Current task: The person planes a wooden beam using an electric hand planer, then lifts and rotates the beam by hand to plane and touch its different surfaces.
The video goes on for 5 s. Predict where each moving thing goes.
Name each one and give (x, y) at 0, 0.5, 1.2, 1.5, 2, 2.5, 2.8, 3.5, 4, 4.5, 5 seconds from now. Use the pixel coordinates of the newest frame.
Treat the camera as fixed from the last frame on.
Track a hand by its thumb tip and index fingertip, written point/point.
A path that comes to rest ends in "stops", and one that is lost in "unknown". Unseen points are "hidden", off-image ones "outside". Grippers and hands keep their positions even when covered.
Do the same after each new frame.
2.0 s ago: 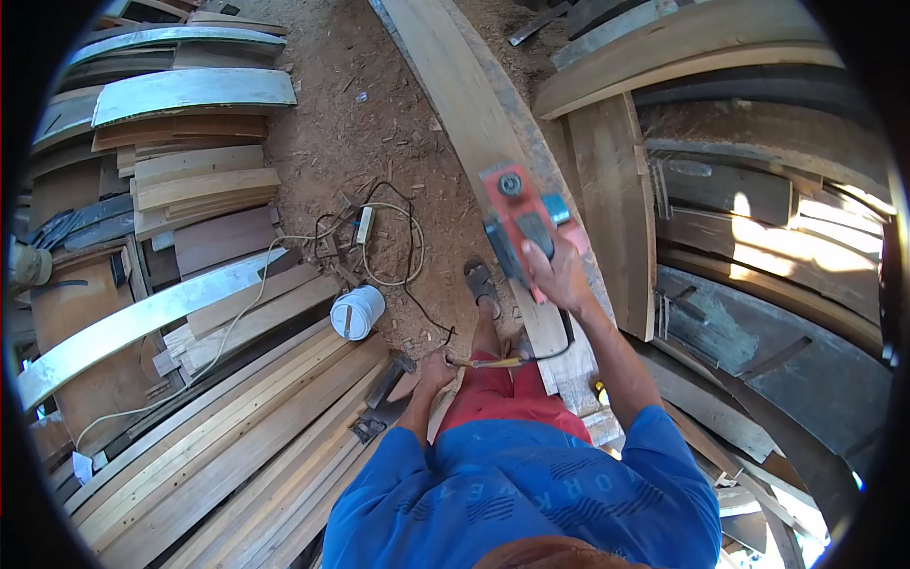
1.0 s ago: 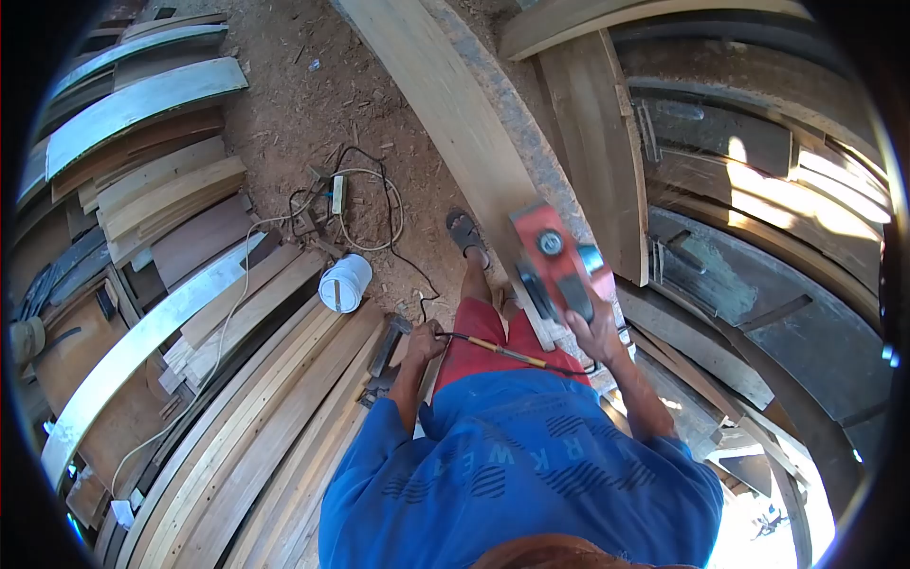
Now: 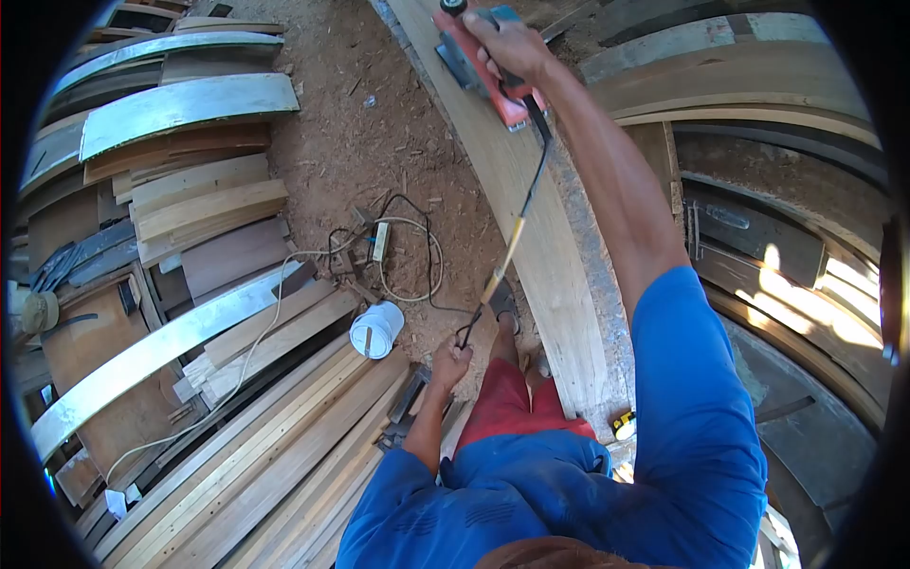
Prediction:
red electric hand planer: (483, 60) (560, 305) (499, 121) (568, 297) (556, 288) (599, 326) (594, 343) (589, 386) (592, 333) (685, 437) (634, 424)
long pale wooden beam: (515, 185) (515, 185) (515, 185) (515, 185) (515, 185) (515, 185) (515, 185) (515, 185) (515, 185) (561, 293) (525, 313)
black power cord with yellow tape: (506, 256) (521, 404) (511, 298) (531, 395) (524, 385) (532, 401) (537, 406) (531, 421) (565, 439) (603, 492) (585, 470)
left hand: (471, 350)/(461, 350) (460, 393)/(452, 392) (460, 362)/(451, 364) (468, 396)/(459, 393) (460, 394)/(454, 391) (465, 400)/(458, 397) (469, 388)/(463, 385) (463, 410)/(457, 408) (485, 380)/(458, 362) (602, 355)/(557, 323) (534, 369)/(531, 355)
right hand: (468, 31)/(481, 57) (562, 351)/(568, 320) (473, 108)/(483, 103) (575, 337)/(576, 302) (550, 317)/(564, 277) (598, 364)/(608, 322) (591, 378)/(602, 348) (589, 417)/(593, 387) (595, 360)/(593, 335) (677, 466)/(669, 442) (633, 443)/(629, 430)

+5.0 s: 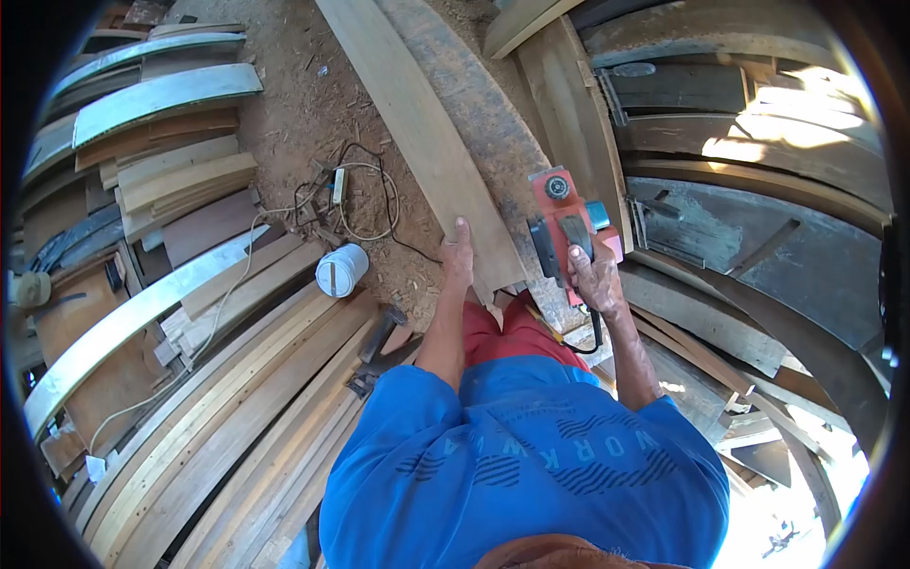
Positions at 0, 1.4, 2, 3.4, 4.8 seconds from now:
red electric hand planer: (569, 232) (531, 279) (542, 277) (428, 116) (488, 247)
long pale wooden beam: (424, 135) (102, 109) (200, 151) (432, 170) (420, 138)
black power cord with yellow tape: (529, 302) hidden hidden (513, 266) hidden
right hand: (570, 248)/(571, 251) (534, 236)/(543, 239) (546, 254)/(550, 249) (419, 110)/(441, 111) (488, 279)/(500, 245)

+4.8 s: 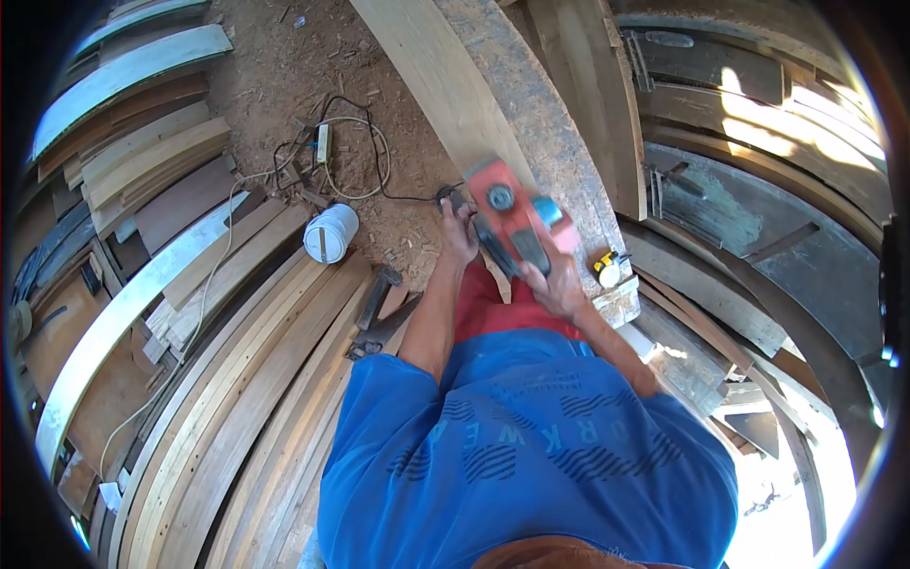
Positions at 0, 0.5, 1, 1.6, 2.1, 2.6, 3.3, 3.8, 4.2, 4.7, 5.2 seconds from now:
red electric hand planer: (518, 225) (469, 61) (567, 156) (561, 199) (553, 192) (552, 186) (556, 238) (557, 223) stops
long pale wooden beam: (448, 100) (457, 122) (377, 142) hidden hidden hidden hidden hidden hidden hidden hidden
black power cord with yellow tape: hidden (543, 247) (533, 249) (502, 214) (480, 190) stops
left hand: (439, 198)/(481, 199) (488, 181)/(478, 177) (407, 259)/(467, 250) outside unknown
right hand: (522, 265)/(532, 224) (485, 56)/(485, 75) (575, 176)/(577, 191) (559, 193)/(571, 198) (558, 189)/(564, 207) (558, 193)/(565, 213) (543, 165)/(618, 85) unknown

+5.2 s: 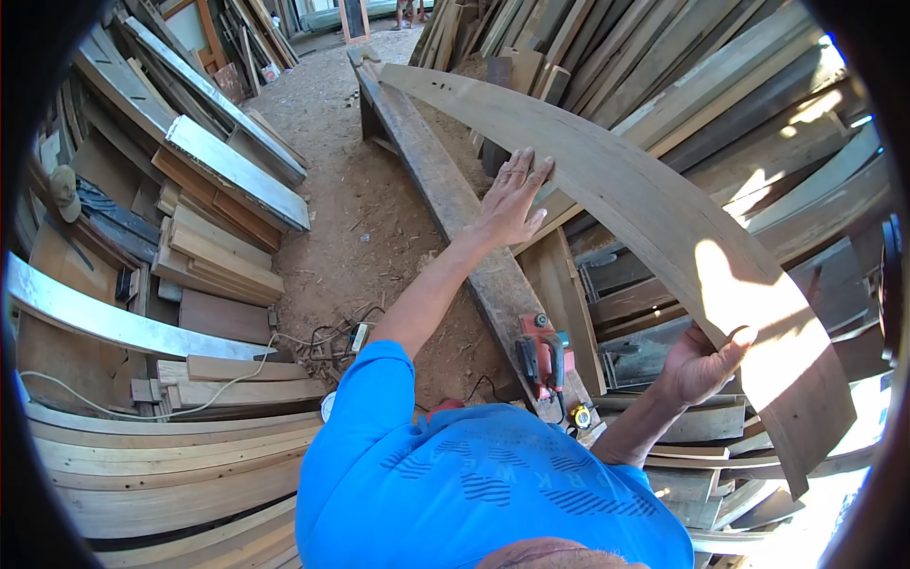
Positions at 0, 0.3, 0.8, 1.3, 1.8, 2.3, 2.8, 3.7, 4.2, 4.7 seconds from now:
long pale wooden beam: (619, 185) (596, 182) (577, 202) (576, 180) (600, 211) (569, 296) (550, 252) (525, 124) (393, 93) (452, 75)
left hand: (542, 210)/(549, 157) (530, 200)/(515, 157) (535, 182)/(543, 183) (506, 151)/(536, 149) (527, 186)/(580, 178) (522, 241)/(527, 254) (469, 215)/(478, 210) (478, 131)/(426, 91) (390, 196)/(370, 167) (393, 55)/(386, 49)
right hand: (751, 341)/(751, 308) (738, 345)/(732, 318) (696, 382)/(694, 363) (731, 388)/(729, 364) (793, 483)/(811, 437) (830, 410)/(833, 354) (581, 220)/(550, 199) unknown

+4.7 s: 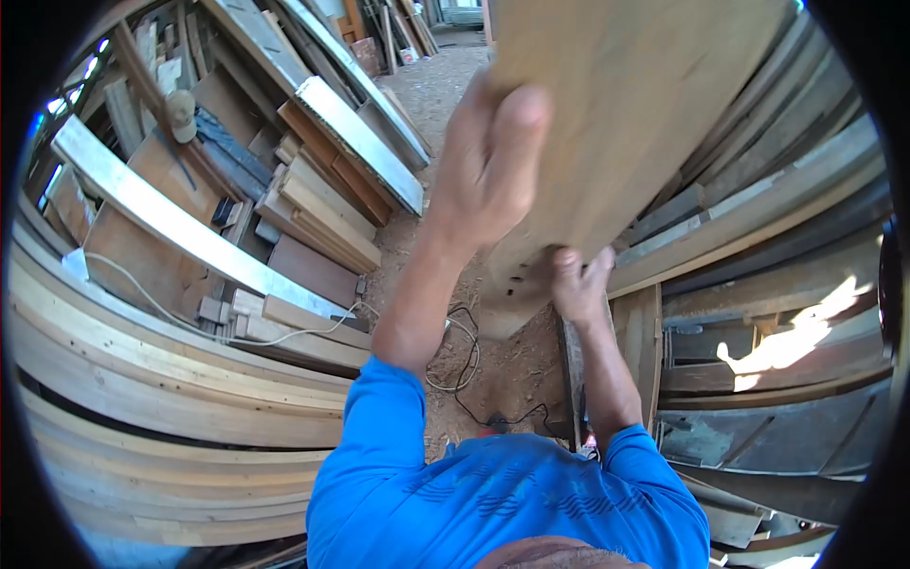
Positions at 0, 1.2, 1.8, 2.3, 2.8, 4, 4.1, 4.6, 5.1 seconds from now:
long pale wooden beam: (597, 128) (502, 186) (512, 246) (524, 264) (512, 289) (520, 297) (525, 297) (547, 296) (602, 259)
left hand: (555, 110)/(543, 91) (473, 380)/(487, 388) (468, 407)/(480, 419) (470, 413)/(482, 426) (454, 445)/(443, 443) (487, 408)/(501, 427) (498, 403)/(511, 423) (525, 416)/(542, 431) (581, 289)/(618, 308)
right hand: (560, 252)/(556, 230) (512, 261)/(479, 266) (514, 306)/(482, 327) (523, 319)/(493, 333) (520, 301)/(507, 313) (502, 331)/(521, 335) (510, 327)/(530, 330) (541, 393)/(561, 375) (612, 252)/(603, 259)

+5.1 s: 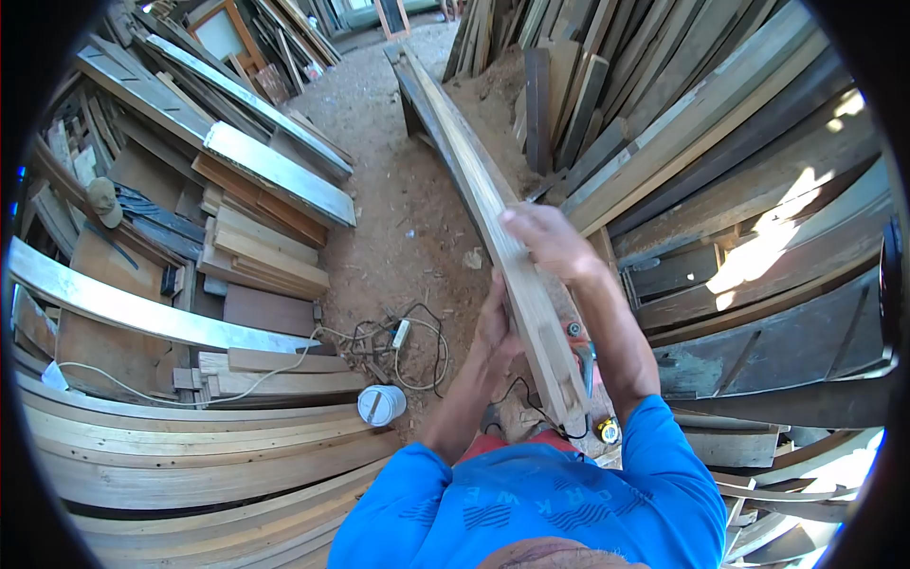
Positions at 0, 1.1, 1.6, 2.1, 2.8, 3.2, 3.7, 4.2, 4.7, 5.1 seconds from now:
long pale wooden beam: (498, 228) (457, 195) (466, 195) (488, 216) (443, 211) (426, 241) (437, 249) (463, 254) (484, 255) (500, 225)
left hand: (486, 266)/(534, 274) (415, 173)/(471, 151) (422, 169)/(477, 146) (442, 187)/(484, 172) (409, 209)/(452, 180) (384, 253)/(433, 225) (443, 372)/(444, 350) (496, 386)/(476, 364) (533, 375)/(518, 360) (524, 314)/(539, 293)
right hand: (500, 219)/(501, 227) (469, 342)/(555, 271) (480, 343)/(563, 268) (512, 337)/(572, 167) (529, 323)/(555, 177) (570, 371)/(523, 221) (468, 379)/(467, 377) (496, 387)/(481, 393) (533, 373)/(515, 386) (561, 329)/(533, 342)

